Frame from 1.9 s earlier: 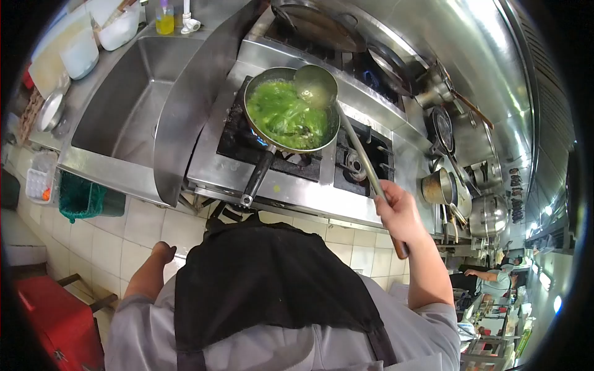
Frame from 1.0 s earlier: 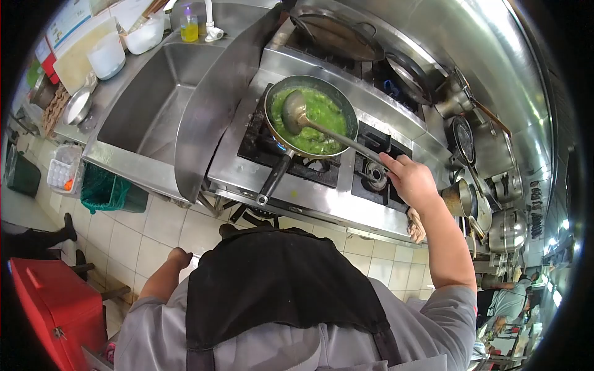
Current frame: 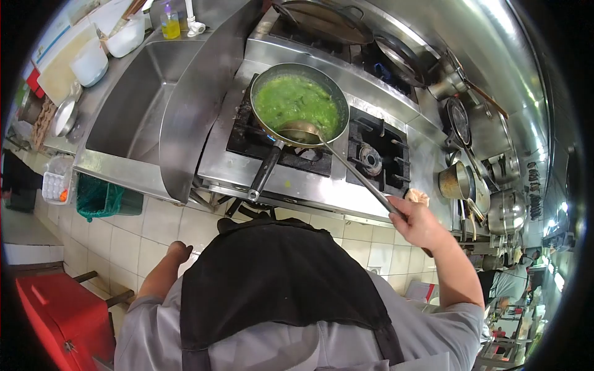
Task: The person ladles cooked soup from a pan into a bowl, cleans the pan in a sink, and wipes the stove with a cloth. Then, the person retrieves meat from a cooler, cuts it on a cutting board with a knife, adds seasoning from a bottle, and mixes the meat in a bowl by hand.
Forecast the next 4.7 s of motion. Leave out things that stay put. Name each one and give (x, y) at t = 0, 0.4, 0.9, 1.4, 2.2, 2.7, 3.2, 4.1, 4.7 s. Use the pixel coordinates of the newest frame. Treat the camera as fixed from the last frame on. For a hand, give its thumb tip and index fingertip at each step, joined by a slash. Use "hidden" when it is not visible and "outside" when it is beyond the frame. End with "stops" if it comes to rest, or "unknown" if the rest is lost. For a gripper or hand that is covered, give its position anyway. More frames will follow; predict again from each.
long metal ladle with wooden grip: (351, 168) (336, 153) (352, 124) (344, 132) (329, 156) (361, 127) (362, 151) (378, 175) (407, 148)
small stainless steel bowl: hidden hidden hidden hidden hidden hidden outside outside (304, 92)
left hand: (192, 247)/(183, 251) (191, 252)/(182, 255) (225, 198)/(226, 209) (267, 169)/(272, 177) (254, 171)/(260, 183) (256, 304)/(249, 299) outside outside (283, 105)/(277, 72)
right hand: (394, 218)/(390, 201) (364, 211)/(366, 192) (366, 173)/(369, 156) (360, 172)/(360, 152) (356, 207)/(350, 187) (372, 176)/(368, 165) (356, 170)/(358, 185) (376, 194)/(368, 193) (413, 183)/(403, 178)

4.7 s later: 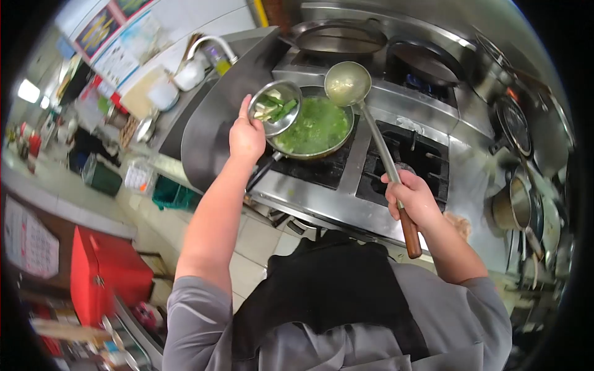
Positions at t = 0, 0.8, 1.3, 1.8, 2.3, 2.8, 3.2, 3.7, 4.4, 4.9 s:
long metal ladle with wooden grip: (380, 144) (328, 149) (302, 154) (338, 132) (302, 140) (251, 250) (309, 196) (362, 145) (344, 135) (320, 141)
small stainless steel bowl: (275, 108) (242, 51) (170, 127) (139, 197) (158, 348) hidden hidden hidden hidden hidden
left hand: (252, 121)/(245, 97) (218, 62)/(225, 61) (164, 139)/(169, 139) (138, 218)/(145, 216) (166, 356)/(173, 351) unknown
right hand: (391, 187)/(384, 183) (316, 204)/(319, 196) (299, 212)/(306, 206) (337, 188)/(342, 191) (296, 153)/(306, 170) (224, 229)/(238, 247) (262, 239)/(260, 223) (376, 180)/(377, 175) (357, 174)/(359, 172) (315, 184)/(325, 173)

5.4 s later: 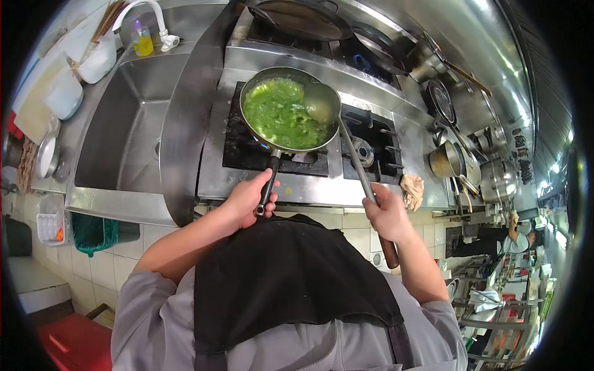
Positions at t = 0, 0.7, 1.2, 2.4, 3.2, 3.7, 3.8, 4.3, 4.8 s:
long metal ladle with wooden grip: (354, 156) (348, 137) (315, 130) (363, 144) (354, 133) (351, 134) (350, 134) (352, 134) (344, 155)
left hand: (268, 170)/(277, 185) (274, 170)/(278, 185) (271, 169)/(277, 188) (243, 199)/(249, 201) (249, 200)/(251, 201) (254, 201)/(251, 201) (249, 202)/(247, 204) (255, 204)/(255, 214) (279, 172)/(282, 184)
right hand: (367, 200)/(364, 189) (362, 178)/(362, 165) (341, 171)/(341, 155) (382, 193)/(376, 183) (369, 179)/(370, 165) (364, 174)/(367, 160) (364, 173)/(365, 160) (364, 175)/(368, 157) (354, 188)/(351, 182)

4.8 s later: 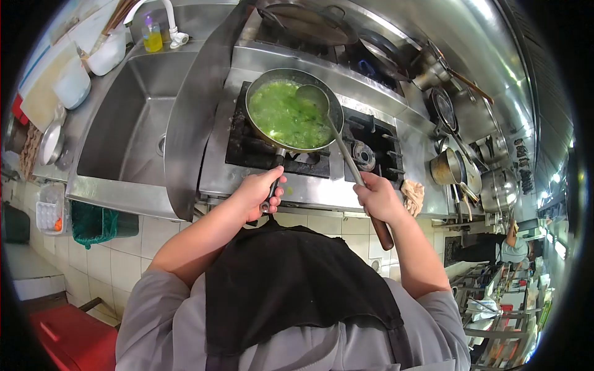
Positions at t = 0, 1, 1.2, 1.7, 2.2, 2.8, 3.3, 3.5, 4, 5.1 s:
long metal ladle with wooden grip: (346, 156) (355, 147) (357, 146) (352, 166) (345, 171) (341, 135) (322, 152) (330, 146) (344, 142) (334, 132)
left hand: (281, 169)/(283, 182) (285, 175)/(282, 183) (287, 178)/(281, 182) (287, 177)/(282, 183) (290, 176)/(282, 183) (288, 179)/(283, 184) (289, 177)/(283, 184) (290, 176)/(281, 183) (289, 175)/(279, 182) (283, 182)/(276, 182)
right hand: (355, 188)/(352, 183) (372, 191)/(371, 177) (369, 181)/(372, 168) (369, 205)/(364, 201) (368, 207)/(360, 204) (351, 168)/(352, 154) (343, 188)/(339, 190) (354, 189)/(351, 184) (356, 175)/(353, 173) (347, 167)/(348, 160)

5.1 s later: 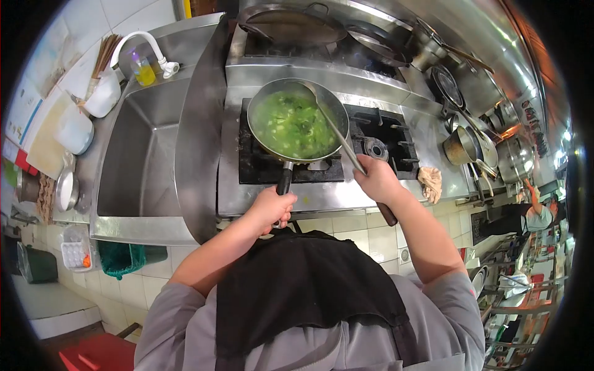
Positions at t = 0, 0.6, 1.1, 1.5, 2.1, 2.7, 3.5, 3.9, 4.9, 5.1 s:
black-handled frying pan: (297, 122) (303, 130) (393, 184) (460, 298) (464, 366) outside outside stops
long metal ladle with wooden grip: (340, 137) (336, 179) (424, 252) (449, 346) outside outside outside hidden outside outside
left hand: (297, 196)/(290, 196) (290, 211)/(286, 210) (330, 257)/(328, 253) (404, 325)/(404, 323) (438, 364)/(438, 362) outside outside stops
right hand: (357, 171)/(357, 163) (357, 224)/(352, 214) (414, 297)/(418, 282) (428, 368)/(434, 356) outside outside unknown

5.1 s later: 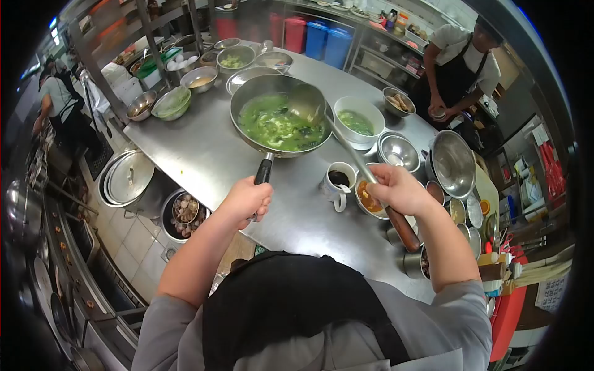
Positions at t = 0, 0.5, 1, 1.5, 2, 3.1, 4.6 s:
black-handled frying pan: (280, 117) (285, 118) (297, 111) (297, 112) (288, 117) (284, 132) (291, 132)
long metal ladle with wooden grip: (354, 155) (339, 168) (395, 132) (397, 149) (398, 143) (335, 182) (395, 152)
left hand: (272, 191)/(266, 190) (275, 191)/(268, 190) (282, 180)/(277, 179) (278, 183)/(273, 181) (269, 193)/(265, 193) (268, 206)/(262, 208) (264, 208)/(261, 209)
right hand: (369, 190)/(362, 186) (365, 170)/(340, 181) (426, 142)/(398, 145) (404, 160)/(400, 164) (404, 174)/(401, 174) (350, 209)/(342, 209) (401, 181)/(401, 175)

